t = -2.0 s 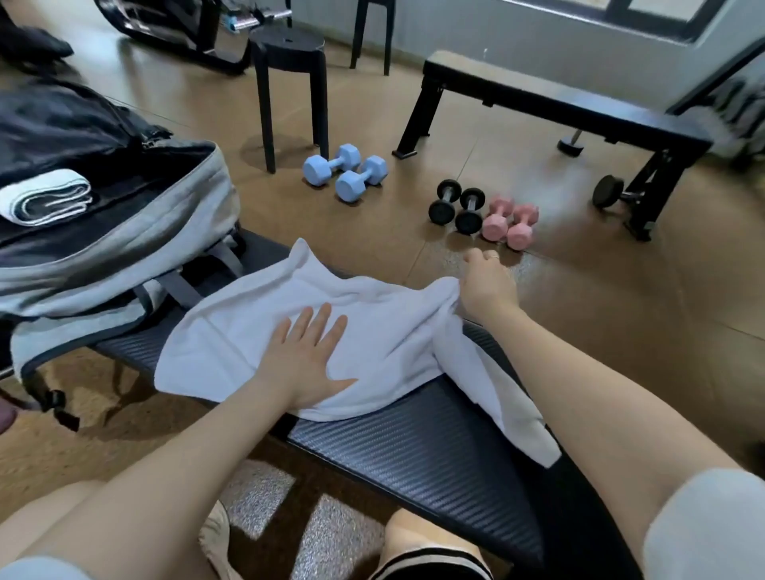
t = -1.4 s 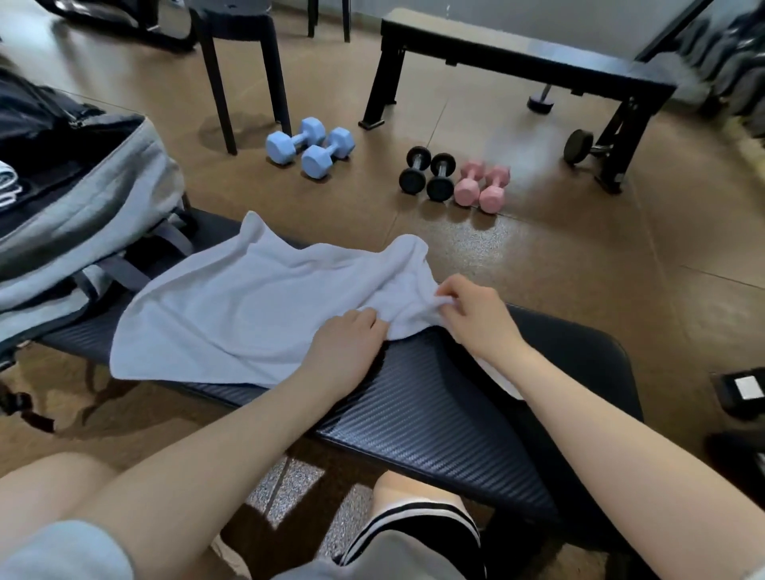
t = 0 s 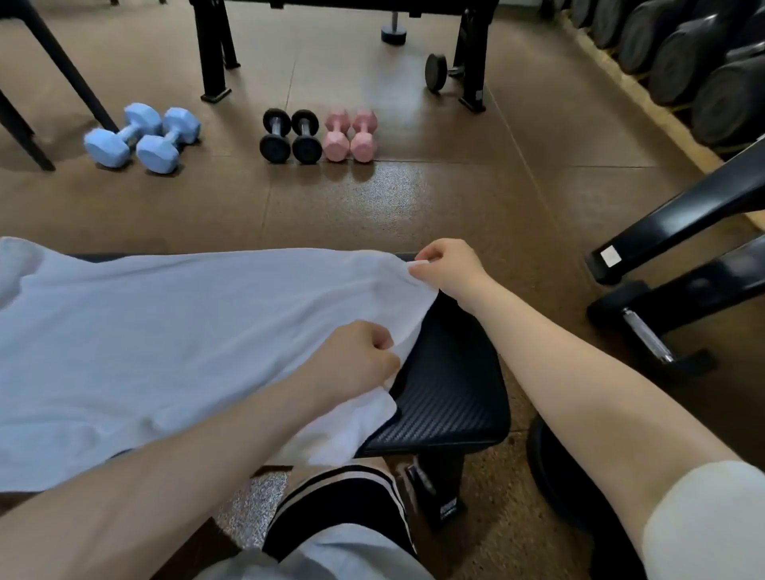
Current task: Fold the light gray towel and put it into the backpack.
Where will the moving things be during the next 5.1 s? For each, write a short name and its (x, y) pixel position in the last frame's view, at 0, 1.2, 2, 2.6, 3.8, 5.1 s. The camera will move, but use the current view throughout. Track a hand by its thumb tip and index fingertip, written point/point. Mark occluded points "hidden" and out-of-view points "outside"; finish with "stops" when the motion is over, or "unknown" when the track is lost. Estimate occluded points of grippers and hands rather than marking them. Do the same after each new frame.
light gray towel: (203, 347) (159, 387) (51, 341) (194, 352) (264, 359) (235, 333)
left hand: (384, 356)/(379, 365) outside outside (54, 302)/(50, 319) (209, 238)/(184, 252) (128, 361)/(93, 356)
right hand: (410, 269)/(416, 267) (24, 267)/(5, 266) outside (206, 204)/(185, 202) (354, 229)/(356, 224) (338, 346)/(360, 354)

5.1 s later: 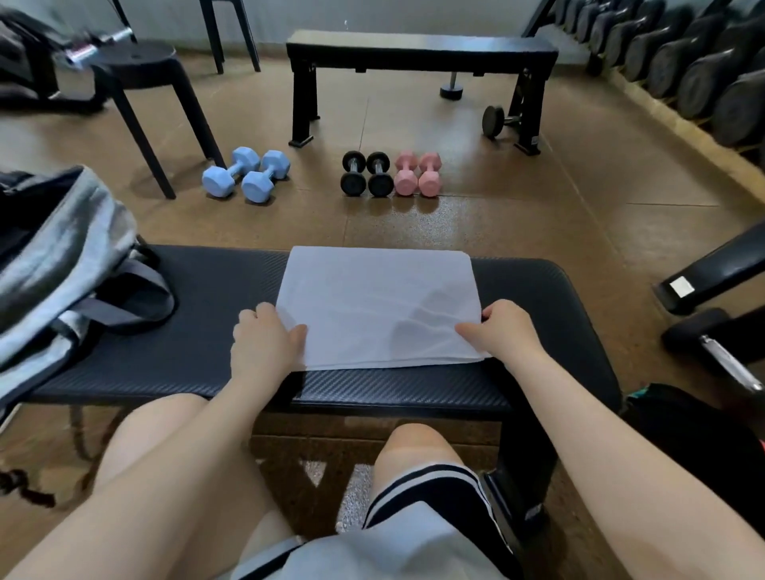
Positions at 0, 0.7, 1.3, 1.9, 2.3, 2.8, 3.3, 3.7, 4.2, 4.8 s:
light gray towel: (379, 309) (379, 312) (376, 309) (382, 354) (375, 335) (363, 332) (383, 332) (386, 334) (366, 336) (345, 337)
left hand: (298, 325)/(270, 320) (274, 345)/(258, 333) (284, 352)/(292, 344) (283, 313)/(288, 324) (270, 286)/(279, 297) (340, 314)/(336, 318) (352, 348)/(336, 290) (414, 341)/(396, 289) (388, 300)/(388, 286) (337, 316)/(316, 282)
right hand: (460, 327)/(481, 333) (482, 329)/(489, 326) (487, 345)/(485, 340) (489, 320)/(491, 328) (460, 270)/(461, 285) (373, 303)/(377, 287) (445, 297)/(453, 271) (436, 301)/(445, 283) (409, 312)/(400, 267) (349, 360)/(358, 288)

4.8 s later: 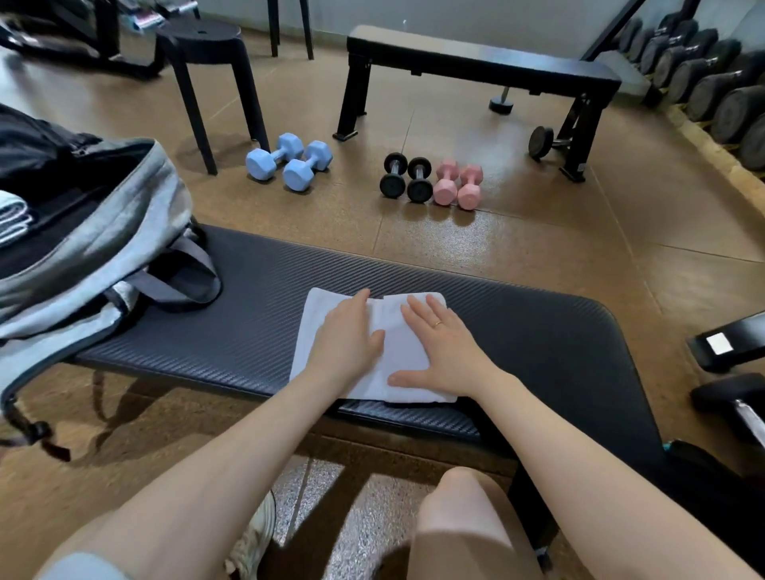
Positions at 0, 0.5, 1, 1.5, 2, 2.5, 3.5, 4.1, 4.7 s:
light gray towel: (385, 349) (357, 337) (391, 326) (385, 335) (359, 330) (126, 224) (61, 201) (15, 193) (31, 193)
gray and black backpack: (78, 233) (78, 233) (78, 233) (78, 233) (78, 233) (78, 233) outside outside outside
left hand: (380, 327)/(363, 288) (326, 327)/(297, 334) (409, 396)/(403, 342) (381, 415)/(383, 351) (370, 399)/(343, 315) (91, 214)/(90, 172) outside outside (9, 190)/outside
right hand: (386, 375)/(404, 301) (354, 357)/(397, 292) (417, 363)/(394, 315) (406, 360)/(390, 308) (364, 345)/(366, 322) (83, 216)/(75, 171) (36, 153)/(59, 166) (15, 237)/(31, 188) (44, 230)/(34, 187)

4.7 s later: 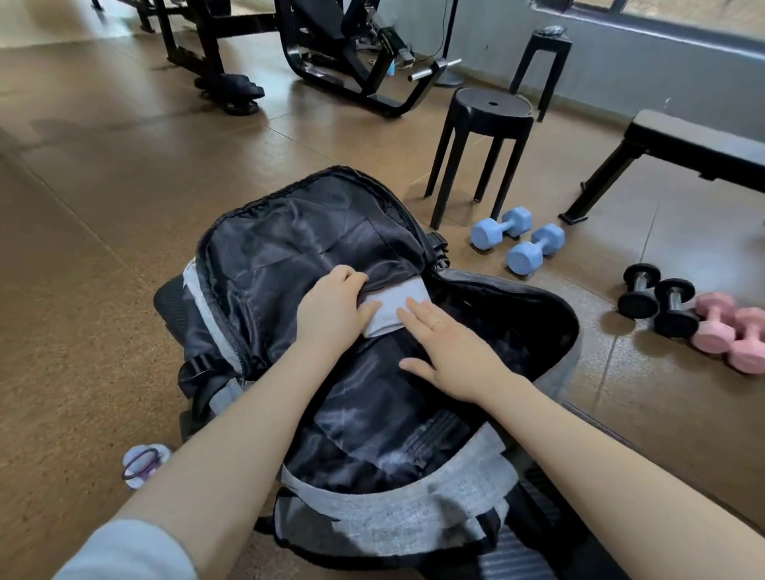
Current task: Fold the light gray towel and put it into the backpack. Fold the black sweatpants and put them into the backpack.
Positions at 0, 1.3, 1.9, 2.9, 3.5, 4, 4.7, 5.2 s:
right hand: (398, 354)/(398, 298) outside outside unknown

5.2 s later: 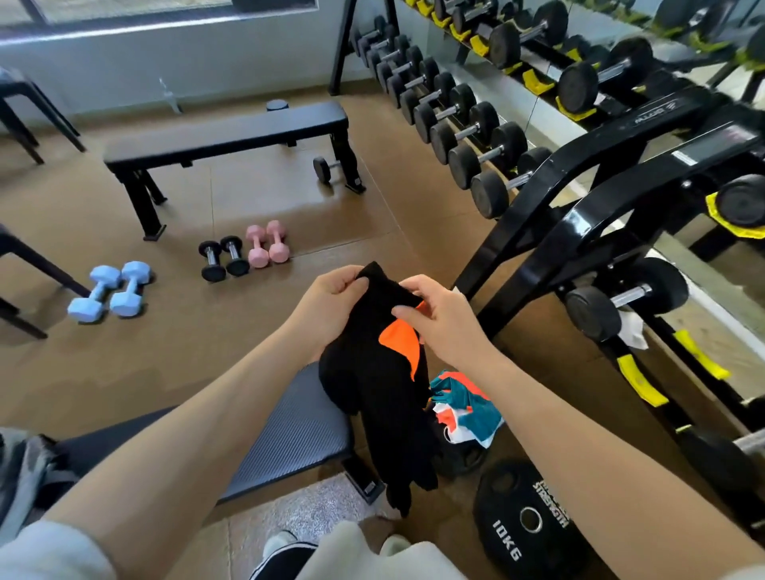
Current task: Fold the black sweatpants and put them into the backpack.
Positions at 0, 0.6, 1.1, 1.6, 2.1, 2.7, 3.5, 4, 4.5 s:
black garment with orange panels: (382, 371) (351, 363) (383, 363) (332, 390) (346, 357) (367, 390) (351, 391) (360, 379) (318, 414)
left hand: (367, 279)/(386, 278) (336, 294)/(349, 296) (294, 361)/(305, 353) (333, 318)/(355, 305) (303, 289)/(310, 275) (357, 341)/(354, 320) (323, 333)/(324, 313) (296, 319)/(301, 338) (318, 313)/(336, 319)
right hand: (395, 302)/(393, 288) (354, 269)/(351, 269) (399, 256)/(395, 264) (336, 363)/(352, 377) (385, 336)/(385, 339) (361, 289)/(352, 294) (341, 305)/(330, 298) (417, 298)/(430, 292) (323, 360)/(296, 338)

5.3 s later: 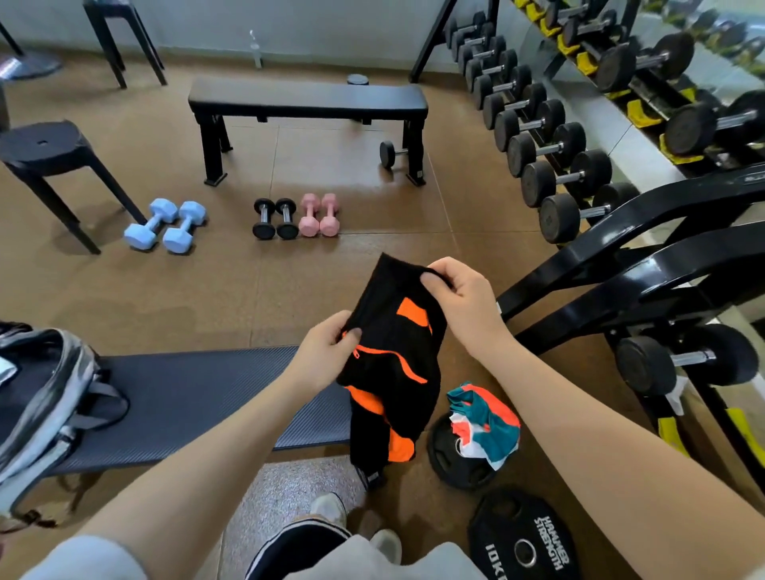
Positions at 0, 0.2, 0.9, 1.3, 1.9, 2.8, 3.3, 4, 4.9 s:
black garment with orange panels: (392, 359) (373, 346) (376, 331) (426, 313) (475, 314) (502, 315) (506, 316) (517, 335) (356, 374)
left hand: (356, 329)/(367, 328) (340, 298)/(341, 302) (331, 309)/(330, 314) (403, 290)/(414, 256) (421, 283)/(414, 292) (488, 325)/(472, 297) (430, 325)/(433, 339) (466, 336)/(469, 334) (260, 374)/(261, 380)
right hand: (424, 274)/(419, 282) (421, 265)/(414, 273) (436, 255)/(425, 255) (470, 236)/(459, 234) (493, 223)/(486, 218) (485, 255)/(479, 256) (521, 229)/(518, 227) (541, 258)/(536, 259) (306, 290)/(304, 292)

